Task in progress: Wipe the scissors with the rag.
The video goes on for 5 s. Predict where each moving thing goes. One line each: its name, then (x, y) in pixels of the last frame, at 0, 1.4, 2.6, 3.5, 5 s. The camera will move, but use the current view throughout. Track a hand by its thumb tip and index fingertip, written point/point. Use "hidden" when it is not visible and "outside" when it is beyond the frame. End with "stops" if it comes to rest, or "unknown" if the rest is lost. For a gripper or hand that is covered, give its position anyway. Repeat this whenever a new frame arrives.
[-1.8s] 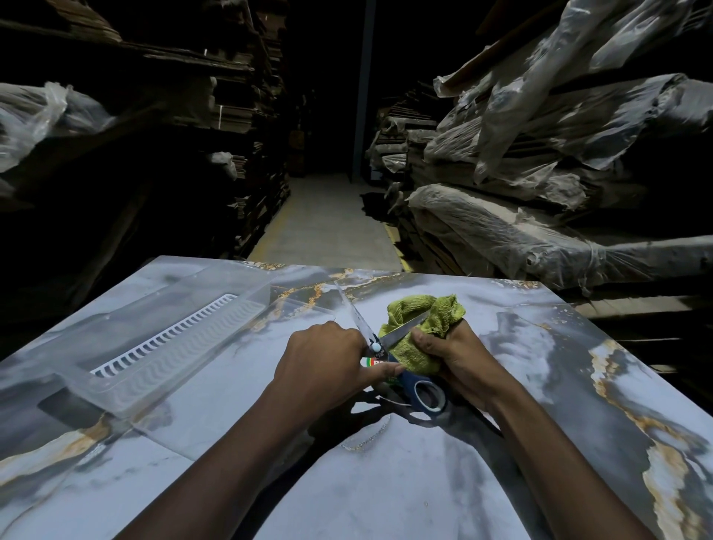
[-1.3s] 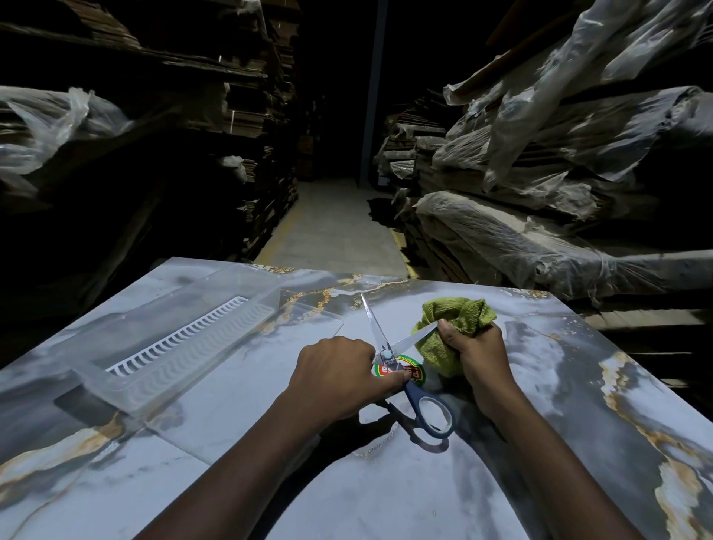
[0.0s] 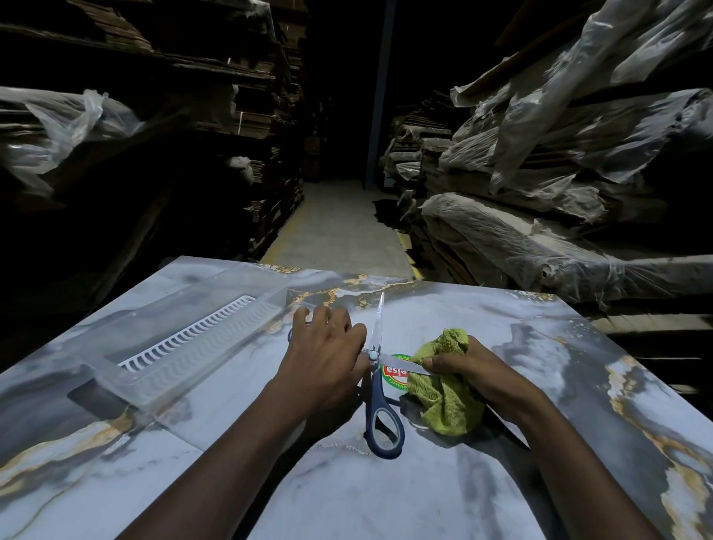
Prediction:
blue-handled scissors: (374, 356) (369, 338) (377, 338) (380, 339) (375, 331)
green rag: (446, 385) (442, 326) (403, 348) (412, 343) (390, 346)
left hand: (362, 346)/(345, 344) (383, 356)/(370, 343) (385, 360)/(379, 343) (389, 360)/(377, 343) (375, 358)/(372, 339)
right hand: (424, 364)/(423, 369) (432, 326)/(434, 312) (395, 354)/(388, 324) (409, 345)/(410, 326) (386, 352)/(384, 323)

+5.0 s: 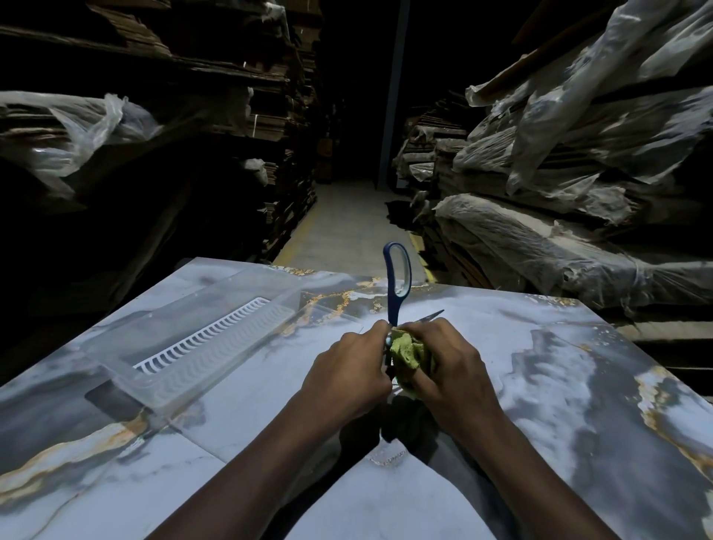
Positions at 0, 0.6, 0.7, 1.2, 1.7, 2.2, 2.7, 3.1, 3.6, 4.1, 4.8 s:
green rag: (408, 353) (419, 348) (408, 357) (432, 344) (417, 349) (439, 342) (440, 343) (437, 341) (415, 358) (432, 349) (415, 358)
right hand: (403, 359)/(401, 329) (417, 369)/(417, 348) (411, 376)/(415, 357) (430, 359)/(432, 344) (420, 362)/(424, 347) (428, 355)/(434, 346) (437, 346)/(444, 344) (434, 345)/(439, 340) (426, 354)/(433, 345) (431, 353)/(439, 350) (415, 360)/(422, 353)

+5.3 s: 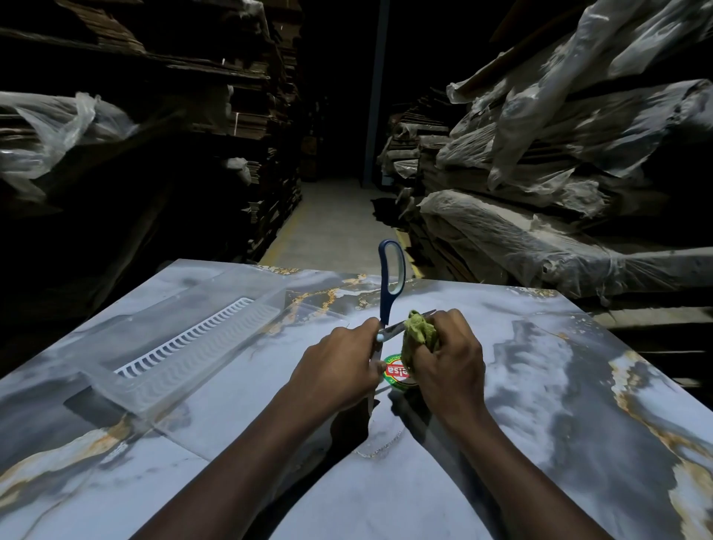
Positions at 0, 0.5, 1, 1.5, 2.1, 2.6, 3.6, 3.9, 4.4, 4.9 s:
green rag: (418, 335) (398, 351) (411, 347) (393, 351) (408, 350) (399, 362) (427, 336) (412, 338) (394, 348) (395, 348)
right hand: (419, 336)/(421, 333) (407, 350)/(415, 343) (407, 346)/(412, 342) (390, 362)/(398, 355) (397, 361)/(402, 349) (399, 369)/(404, 360) (432, 345)/(427, 332) (416, 352)/(411, 337) (405, 362)/(395, 342) (402, 358)/(391, 342)

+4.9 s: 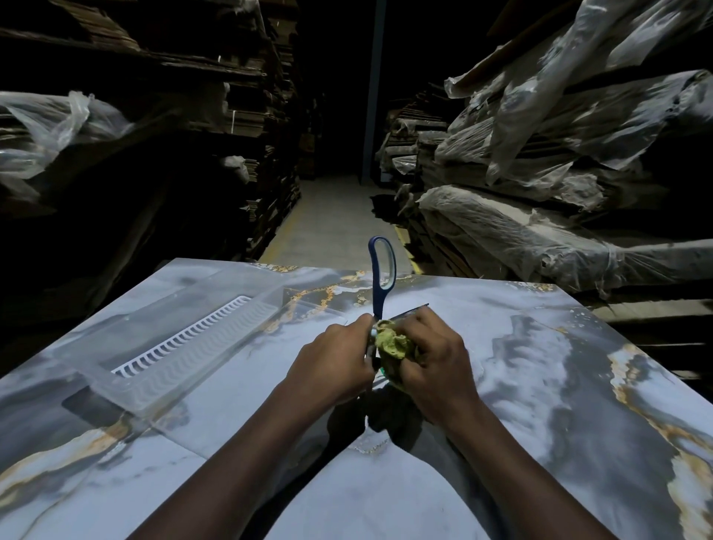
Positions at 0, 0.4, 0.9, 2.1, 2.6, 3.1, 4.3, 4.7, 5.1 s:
green rag: (392, 344) (405, 350) (395, 347) (406, 344) (392, 348) (392, 342) (395, 356) (402, 360) (426, 332)
right hand: (399, 354)/(389, 339) (406, 356)/(399, 347) (406, 359)/(403, 343) (412, 355)/(409, 338) (403, 359)/(400, 346) (400, 353)/(398, 340) (397, 362)/(399, 358) (397, 360)/(400, 355) (414, 332)/(415, 313)

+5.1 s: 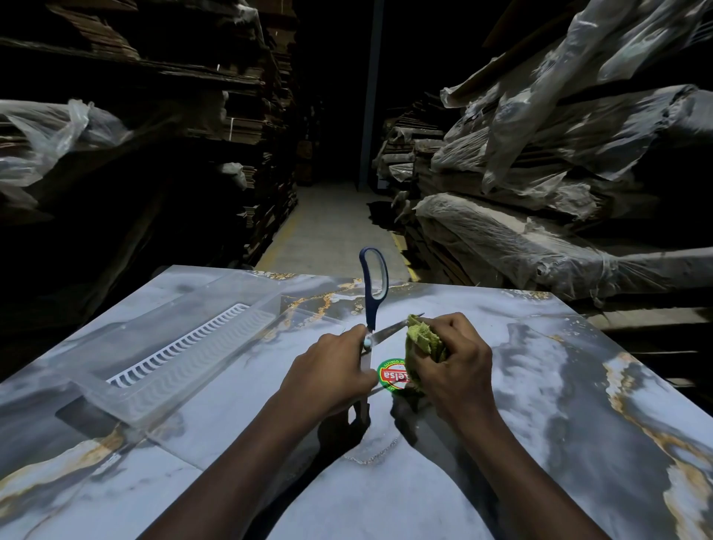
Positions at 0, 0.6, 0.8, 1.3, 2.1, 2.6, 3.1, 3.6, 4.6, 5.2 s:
blue-handled scissors: (369, 341) (366, 340) (363, 338) (364, 338) (370, 342) (372, 337) (372, 333) (369, 326) (371, 345) (367, 345)
green rag: (423, 341) (426, 369) (406, 391) (388, 384) (451, 318) (419, 325) (406, 329) (395, 327) (393, 346) (411, 337)
left hand: (380, 366)/(366, 348) (374, 361)/(358, 351) (367, 363)/(356, 350) (372, 358)/(358, 346) (377, 360)/(364, 350) (382, 353)/(370, 346) (388, 354)/(377, 345) (395, 343)/(378, 335) (373, 364)/(368, 351) (376, 366)/(367, 349)
right hand: (411, 342)/(413, 322) (429, 328)/(436, 352) (422, 350)/(429, 331) (381, 391)/(399, 376) (453, 339)/(451, 329) (399, 340)/(412, 321) (414, 344)/(410, 312) (379, 345)/(383, 313) (393, 356)/(382, 344) (413, 343)/(403, 332)

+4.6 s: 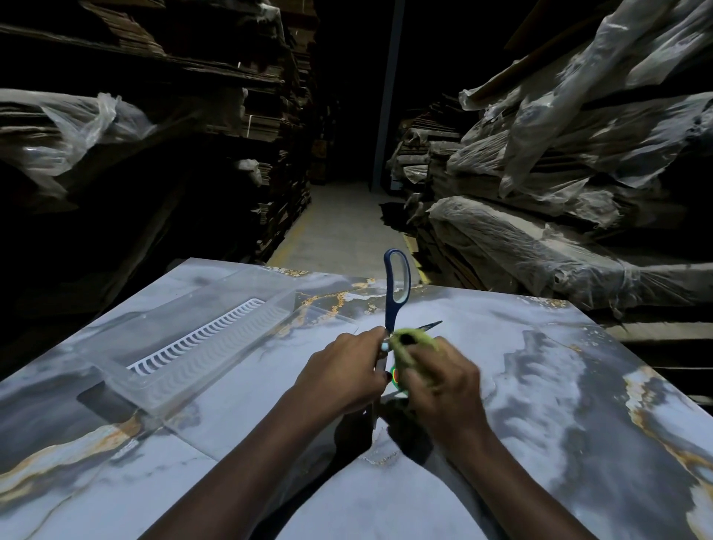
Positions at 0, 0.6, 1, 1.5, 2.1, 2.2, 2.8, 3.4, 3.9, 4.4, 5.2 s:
green rag: (409, 347) (427, 340) (436, 337) (441, 346) (420, 345) (420, 344) (436, 343) (424, 345) (401, 344) (411, 335) (445, 349)
right hand: (409, 358)/(398, 345) (429, 345)/(419, 334) (435, 342)/(433, 335) (431, 352)/(426, 342) (412, 356)/(411, 347) (419, 352)/(416, 342) (434, 339)/(429, 321) (425, 346)/(417, 337) (397, 361)/(393, 350) (410, 345)/(405, 329) (451, 339)/(446, 329)

